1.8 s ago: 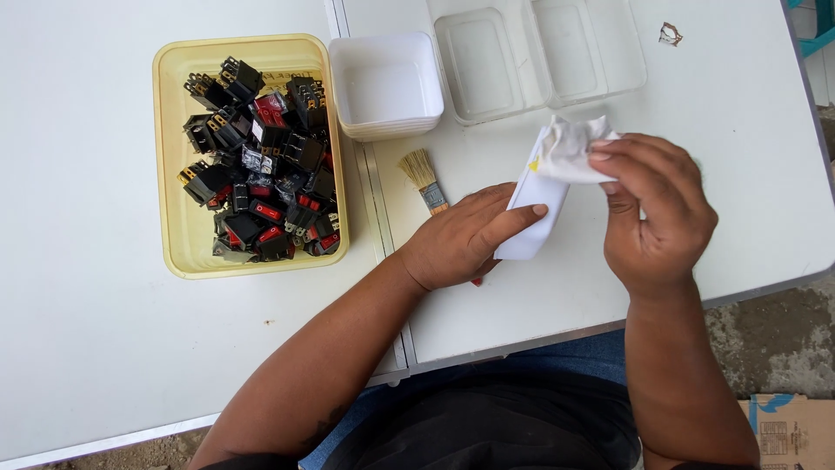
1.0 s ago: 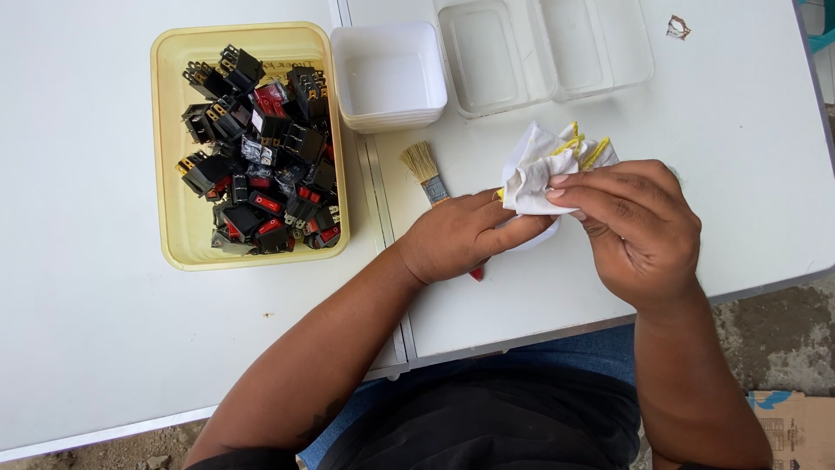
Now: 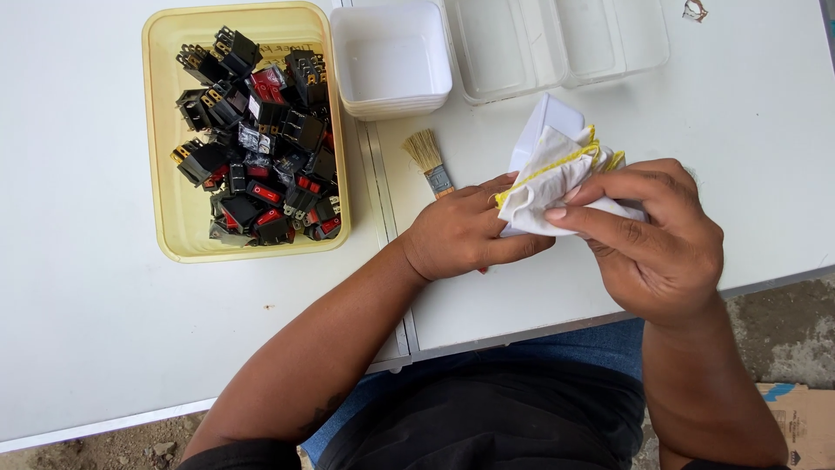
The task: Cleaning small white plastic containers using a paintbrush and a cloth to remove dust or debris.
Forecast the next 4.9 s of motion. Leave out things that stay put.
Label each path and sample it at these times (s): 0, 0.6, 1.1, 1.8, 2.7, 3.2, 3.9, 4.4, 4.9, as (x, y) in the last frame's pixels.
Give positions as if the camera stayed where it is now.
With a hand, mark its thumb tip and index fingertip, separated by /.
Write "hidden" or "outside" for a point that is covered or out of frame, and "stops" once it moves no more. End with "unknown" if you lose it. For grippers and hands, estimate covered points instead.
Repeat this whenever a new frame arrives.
small white plastic container: (540, 157) (550, 164) (546, 159) (487, 147) (509, 129) (519, 114) (534, 123) (568, 178) (516, 178)
white cloth with yellow trim: (558, 185) (593, 88) (605, 91) (609, 171) (571, 201) (513, 216) (509, 223) (664, 196) (589, 224)
left hand: (528, 227)/(547, 234) (513, 215)/(534, 224) (515, 214)/(530, 223) (512, 195)/(526, 175) (498, 174)/(510, 135) (501, 175)/(440, 75) (507, 177)/(467, 77) (509, 186)/(517, 112) (466, 166)/(512, 107)
right hand: (575, 194)/(562, 199) (611, 110)/(599, 102) (644, 96)/(626, 84) (666, 155)/(662, 146) (570, 175)/(612, 162) (516, 198)/(529, 185) (531, 195)/(550, 181) (690, 182)/(714, 170) (591, 215)/(622, 198)

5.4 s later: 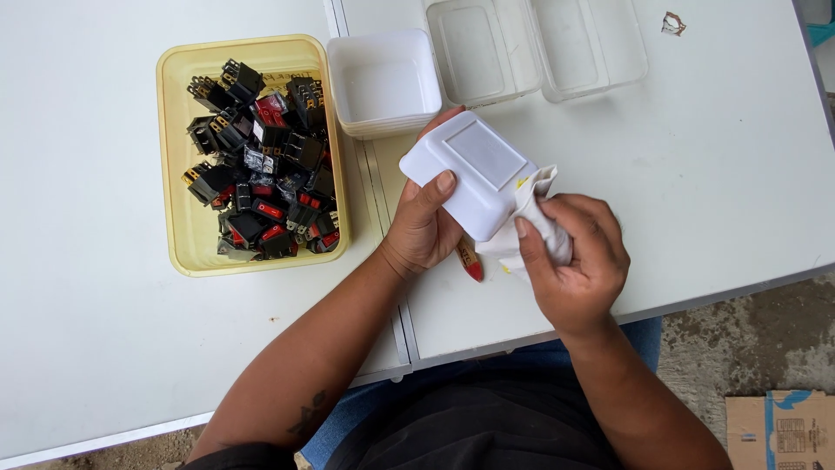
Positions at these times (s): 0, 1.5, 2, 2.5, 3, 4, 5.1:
small white plastic container: (470, 172) (511, 234) (516, 242) (510, 229) (502, 240) (497, 236) (531, 229)
white cloth with yellow trim: (532, 228) (541, 255) (549, 204) (525, 245) (538, 218) (516, 231) (607, 267)
left hand: (454, 172)/(456, 108) (499, 294)/(552, 192) (506, 291)/(550, 185) (504, 285)/(545, 181) (502, 283)/(539, 172) (508, 277)/(537, 168) (526, 270)/(539, 168)
right hand: (522, 219)/(540, 204) (553, 254)/(527, 259) (577, 225)/(545, 226) (557, 253)/(531, 249) (563, 224)/(553, 212) (543, 234)/(517, 236) (588, 227)/(589, 219)

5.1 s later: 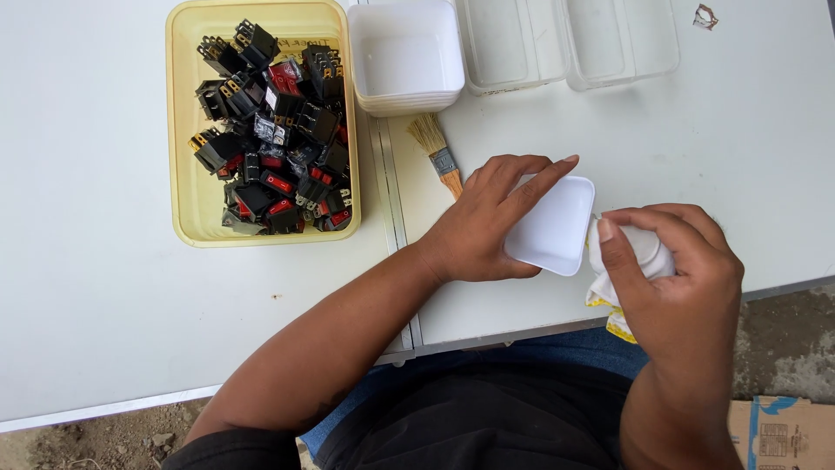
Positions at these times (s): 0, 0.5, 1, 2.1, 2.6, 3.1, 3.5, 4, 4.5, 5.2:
small white plastic container: (551, 225) (586, 233) (566, 217) (548, 197) (562, 210) (562, 216) (560, 219) (562, 196) (552, 199) (541, 188)
white cloth with yellow trim: (629, 268) (659, 261) (657, 236) (677, 240) (616, 200) (564, 301) (553, 297) (704, 279) (606, 240) (543, 216)
left hand: (541, 266)/(566, 161) (561, 277)/(557, 150) (563, 272)/(564, 173) (553, 263)/(537, 157) (557, 273)/(557, 172) (552, 256)/(560, 194) (545, 240)/(563, 203) (549, 264)/(545, 145) (552, 257)/(548, 159) (552, 247)/(536, 157)
right hand: (612, 226)/(614, 218) (636, 210)/(649, 214) (650, 223)/(697, 189) (688, 229)/(687, 205) (639, 213)/(590, 201) (552, 280)/(536, 256) (544, 279)/(529, 258) (740, 272)/(729, 233) (606, 219)/(620, 200) (529, 199)/(528, 183)

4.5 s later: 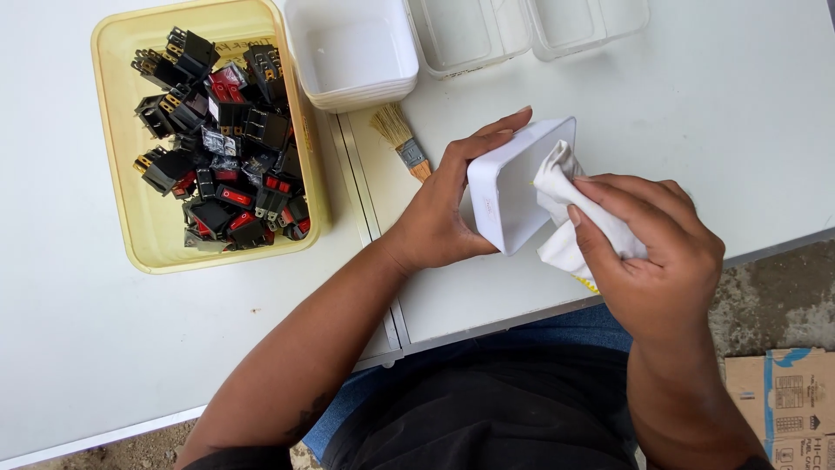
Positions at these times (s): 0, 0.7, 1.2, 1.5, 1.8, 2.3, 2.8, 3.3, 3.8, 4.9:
small white plastic container: (519, 183) (507, 172) (496, 170) (493, 169) (490, 158) (492, 160) (500, 153) (505, 168) (503, 162) (503, 157)
white cloth with yellow trim: (581, 219) (514, 201) (530, 180) (516, 184) (522, 183) (509, 215) (520, 222) (566, 163) (524, 239) (608, 182)
left hand: (527, 243)/(509, 141) (527, 232)/(496, 141) (526, 226)/(497, 128) (526, 218)/(488, 130) (530, 216)/(492, 126) (515, 224)/(478, 126) (509, 212)/(493, 119) (524, 220)/(492, 138) (511, 194)/(491, 144) (519, 232)/(471, 112)
right hand: (580, 198)/(591, 177) (498, 184)/(493, 168) (508, 151)/(504, 138) (512, 172)/(501, 137) (517, 165)/(509, 131) (492, 204)/(468, 182) (516, 174)/(512, 173) (563, 117)/(571, 110) (511, 216)/(488, 215) (615, 155)/(628, 107)

